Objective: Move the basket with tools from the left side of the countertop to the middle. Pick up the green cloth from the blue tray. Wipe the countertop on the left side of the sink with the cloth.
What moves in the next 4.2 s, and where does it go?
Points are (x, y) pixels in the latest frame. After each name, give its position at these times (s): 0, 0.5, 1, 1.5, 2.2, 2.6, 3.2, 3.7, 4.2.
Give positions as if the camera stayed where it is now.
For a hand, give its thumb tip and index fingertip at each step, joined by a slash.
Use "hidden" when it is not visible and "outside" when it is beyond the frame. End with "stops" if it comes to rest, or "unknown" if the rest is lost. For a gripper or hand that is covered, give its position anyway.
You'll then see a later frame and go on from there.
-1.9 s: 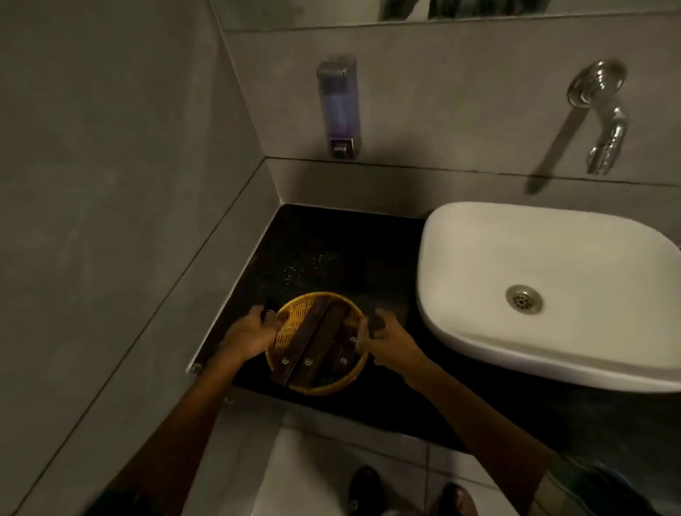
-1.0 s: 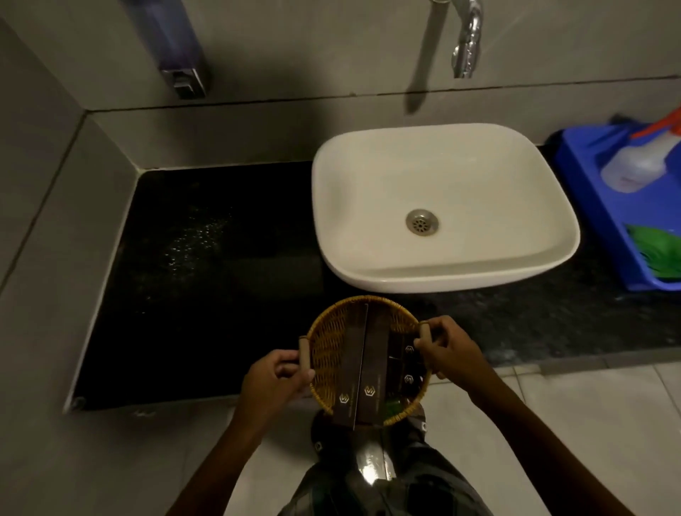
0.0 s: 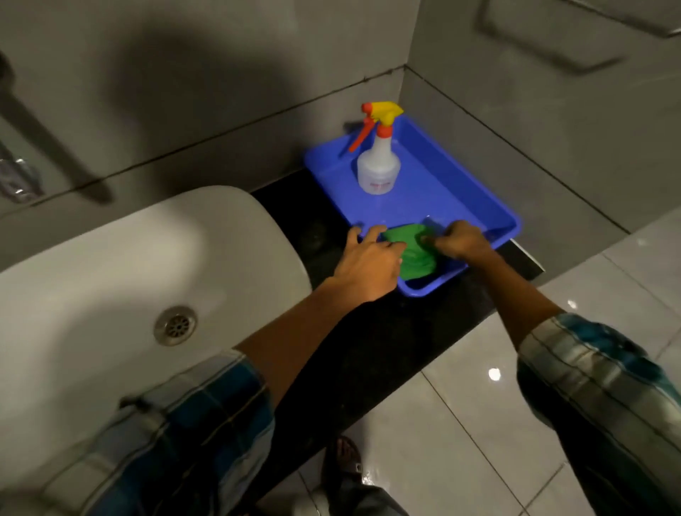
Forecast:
folded green cloth: (412, 251) (411, 238) (319, 214) outside outside outside outside outside (26, 462)
left hand: (392, 263)/(398, 242) (385, 243)/(389, 218) (278, 213)/(271, 202) outside outside outside outside outside outside
right hand: (419, 239)/(443, 240) (406, 232)/(413, 231) (323, 203)/(318, 185) outside outside outside outside outside outside/(22, 454)

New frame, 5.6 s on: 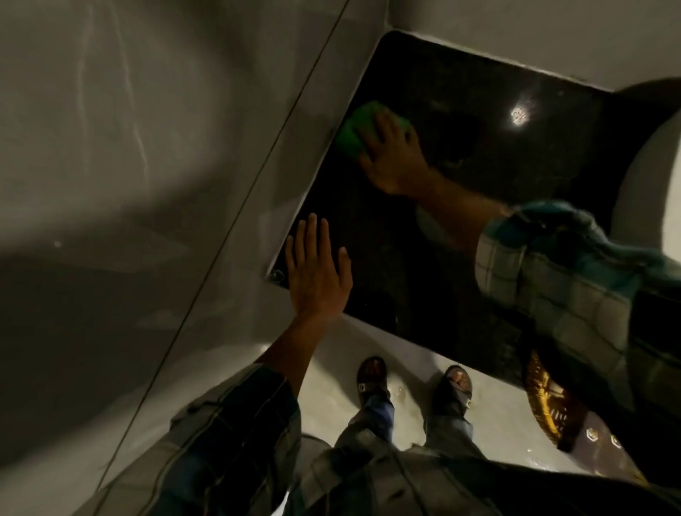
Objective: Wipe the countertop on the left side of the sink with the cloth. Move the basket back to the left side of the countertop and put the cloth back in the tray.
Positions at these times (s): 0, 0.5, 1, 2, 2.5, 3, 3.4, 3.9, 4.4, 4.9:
round wicker basket with dark boxes: (577, 420) (577, 420) (577, 420) (577, 420) (625, 409) (498, 322) (458, 291) (458, 291) (458, 291) hidden
folded green cloth: (369, 132) (384, 285) (404, 291) (502, 175) (504, 180) (504, 180) (504, 180) (493, 176) outside outside
left hand: (340, 248)/(323, 222) (326, 312)/(315, 285) (372, 292)/(361, 291) (480, 202)/(479, 177) (576, 379)/(565, 349) (434, 278)/(429, 263) (410, 220)/(390, 203) (496, 160)/(489, 158) outside outside
right hand: (362, 160)/(362, 136) (381, 322)/(375, 279) (423, 294)/(434, 266) (543, 228)/(542, 195) outside (579, 348)/(581, 335) (552, 267)/(556, 266) (514, 163)/(514, 174) outside outside

